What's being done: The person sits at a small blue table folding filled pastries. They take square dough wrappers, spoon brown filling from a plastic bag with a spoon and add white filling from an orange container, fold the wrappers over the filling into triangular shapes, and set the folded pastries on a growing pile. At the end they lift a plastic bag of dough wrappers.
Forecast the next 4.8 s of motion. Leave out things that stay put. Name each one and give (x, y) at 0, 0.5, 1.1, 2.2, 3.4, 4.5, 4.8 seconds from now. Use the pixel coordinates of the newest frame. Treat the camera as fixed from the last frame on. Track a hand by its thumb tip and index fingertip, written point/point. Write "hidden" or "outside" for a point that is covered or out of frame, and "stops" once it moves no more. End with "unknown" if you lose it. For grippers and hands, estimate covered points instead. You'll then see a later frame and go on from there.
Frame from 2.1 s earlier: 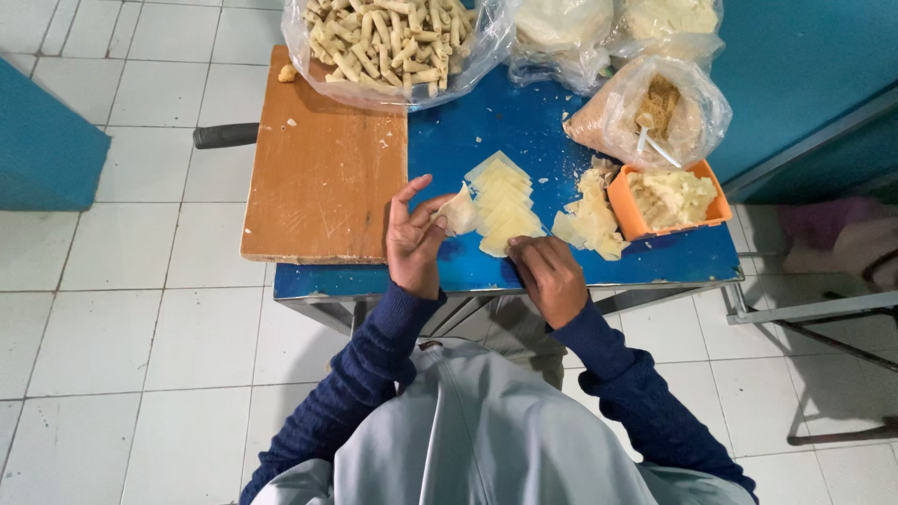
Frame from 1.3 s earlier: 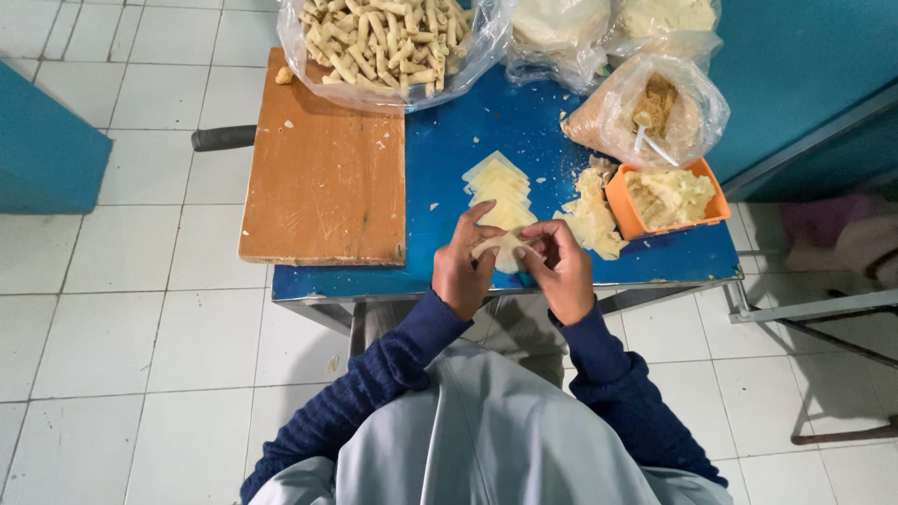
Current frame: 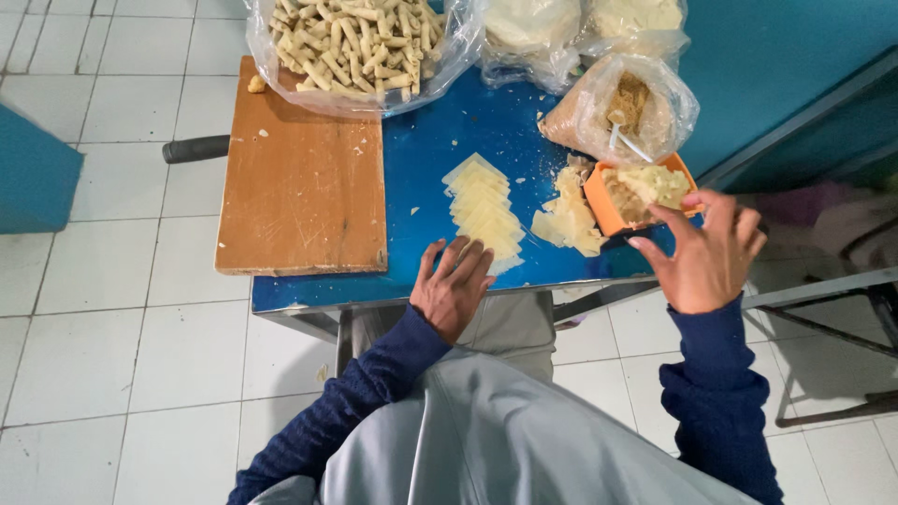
left hand: (493, 280)/(490, 251) (488, 284)/(488, 252) (487, 283)/(487, 251) (488, 280)/(488, 251) (482, 272)/(474, 235) (494, 265)/(476, 224) (490, 263)/(472, 218)
right hand: (640, 243)/(659, 217) (639, 246)/(649, 210) (630, 235)/(643, 217) (607, 235)/(628, 219) (534, 252)/(489, 231) (528, 220)/(481, 194) (529, 221)/(490, 196)

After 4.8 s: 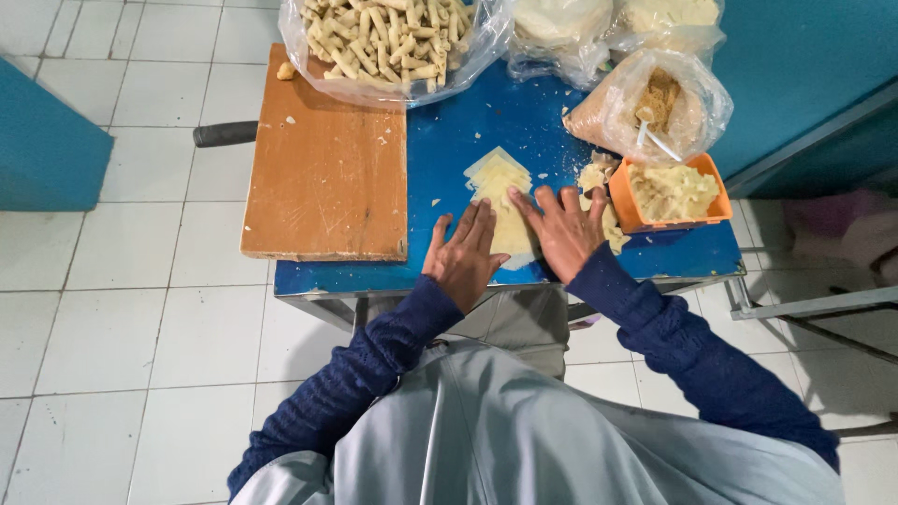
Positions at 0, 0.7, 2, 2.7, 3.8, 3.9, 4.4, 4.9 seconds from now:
left hand: (506, 258)/(490, 212) (511, 243)/(492, 213) (510, 243)/(490, 214) (500, 249)/(489, 212) (496, 279)/(494, 239) (497, 279)/(493, 239) (493, 277)/(490, 237) (492, 268)/(490, 238)
right hand: (548, 217)/(510, 190) (548, 192)/(494, 174) (544, 164)/(508, 140) (599, 199)/(567, 166) (553, 232)/(506, 205) (566, 225)/(523, 199) (674, 237)/(675, 197) (677, 157)/(681, 141)

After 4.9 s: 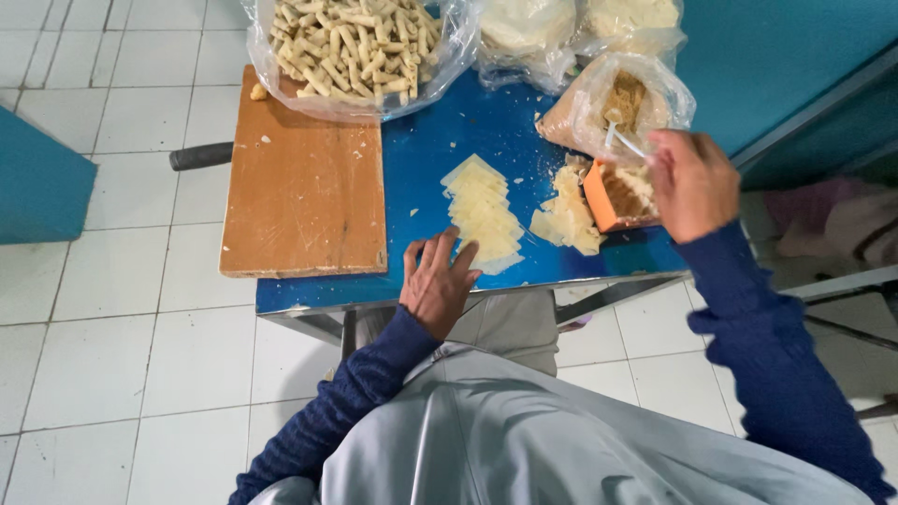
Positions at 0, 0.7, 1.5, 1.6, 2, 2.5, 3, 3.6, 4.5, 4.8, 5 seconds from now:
white plastic spoon: (610, 133) (637, 105) (630, 113) (630, 113) (627, 113) (645, 140) (517, 260) (537, 253) (636, 134) stops
left hand: (478, 275)/(474, 245) (474, 271)/(461, 258) (469, 268)/(460, 263) (469, 265)/(462, 260) (464, 266)/(462, 253) (465, 268)/(461, 249) (466, 265)/(462, 240) (475, 260)/(471, 237) (484, 281)/(479, 245) stops
right hand: (650, 156)/(653, 140) (663, 122)/(655, 119) (643, 114)/(640, 111) (643, 117)/(642, 112) (639, 115)/(636, 110) (675, 167)/(665, 158) (554, 274)/(544, 268) (579, 272)/(563, 255) (528, 266)/(526, 256) (520, 267)/(514, 254) (510, 267)/(505, 257)

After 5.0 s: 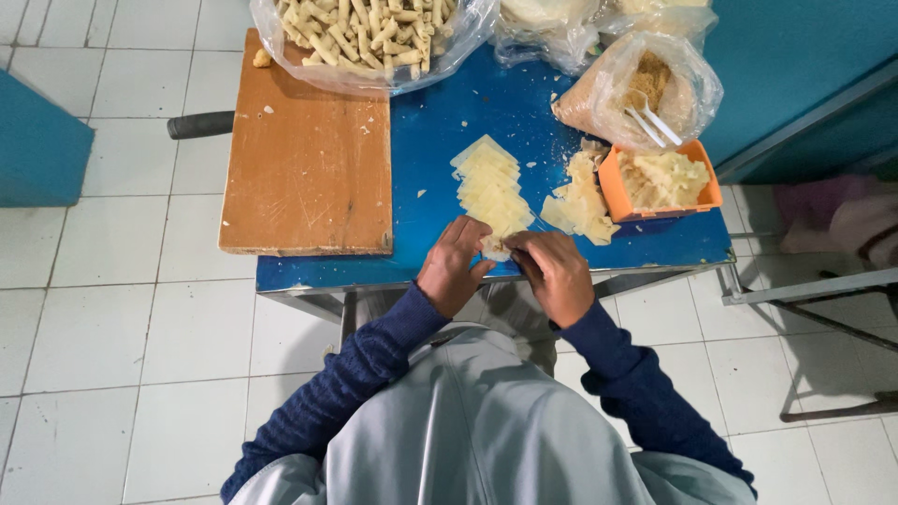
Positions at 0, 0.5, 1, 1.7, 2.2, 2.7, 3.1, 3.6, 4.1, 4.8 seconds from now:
square dough wrapper: (495, 247) (499, 248) (499, 242) (502, 236) (503, 228) (495, 234) (495, 210) (480, 104) hidden hidden
left hand: (492, 267)/(489, 233) (491, 269)/(490, 243) (494, 265)/(493, 243) (493, 243)/(490, 234) (490, 232)/(490, 230) (484, 242)/(485, 228) (493, 271)/(496, 237) (500, 274)/(506, 237) (498, 278)/(507, 244) (476, 249)/(464, 230)
right hand: (516, 253)/(512, 243) (525, 248)/(517, 238) (518, 234)/(520, 227) (513, 249)/(503, 230) (505, 234)/(509, 227) (518, 241)/(508, 222) (533, 221)/(498, 177) (488, 92)/(480, 67) (664, 62)/(665, 68) (660, 118)/(663, 110)

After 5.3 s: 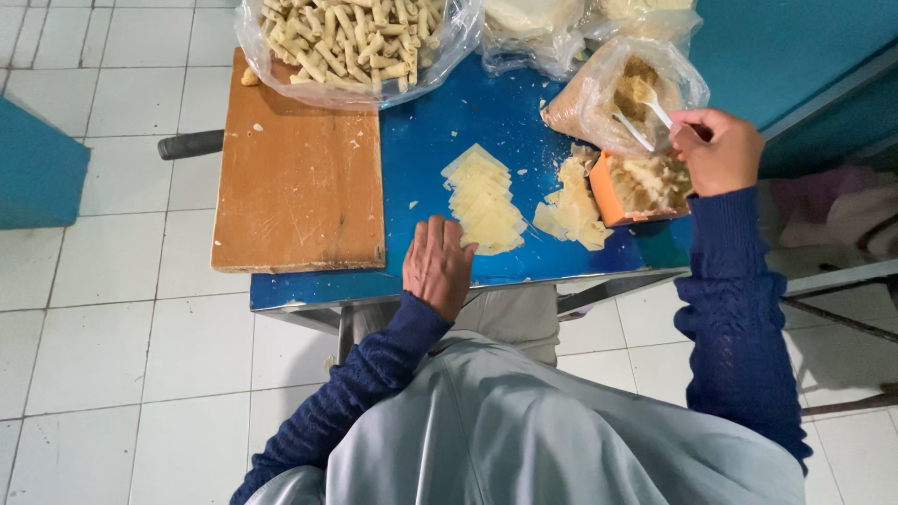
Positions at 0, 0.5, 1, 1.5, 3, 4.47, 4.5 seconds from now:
white plastic spoon: (657, 108) (663, 124) (669, 127) (527, 228) (644, 120) stops
left hand: (472, 249)/(458, 236) (470, 244)/(464, 234) (472, 244)/(462, 234) (471, 245)/(465, 232) (478, 239)/(479, 221) (487, 235)/(486, 230) (487, 239)/(485, 231)
right hand: (676, 128)/(674, 119) (686, 146)/(681, 136) (688, 146)/(685, 137) (559, 241)/(551, 231) (583, 204)/(572, 199) (501, 235)/(502, 226) (500, 235)/(503, 226)

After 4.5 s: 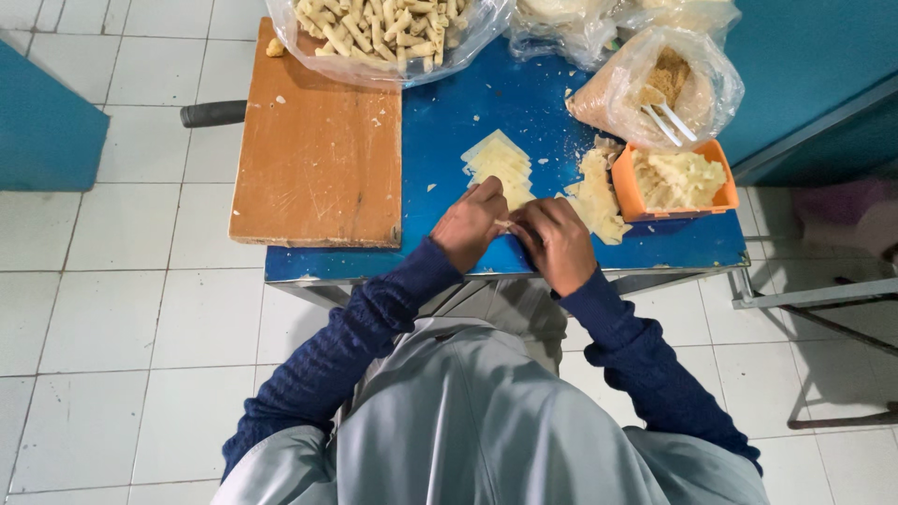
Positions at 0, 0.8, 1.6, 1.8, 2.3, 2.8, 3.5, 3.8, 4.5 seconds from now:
square dough wrapper: (505, 223) (509, 213) (506, 188) (526, 161) (513, 203) (509, 213) hidden hidden hidden
left hand: (500, 229)/(499, 220) (492, 209)/(499, 202) (500, 249)/(506, 229) (503, 252)/(509, 229) (505, 208)/(504, 193) (498, 213)/(497, 212) (490, 229)/(477, 203) (492, 227)/(476, 209) (486, 221)/(485, 210)
right hand: (514, 225)/(517, 216) (537, 234)/(521, 207) (518, 195)/(507, 163) (533, 164)/(531, 137) (531, 200)/(525, 196) (517, 231)/(518, 208) outside (689, 83)/(683, 89) (681, 119)/(678, 113)

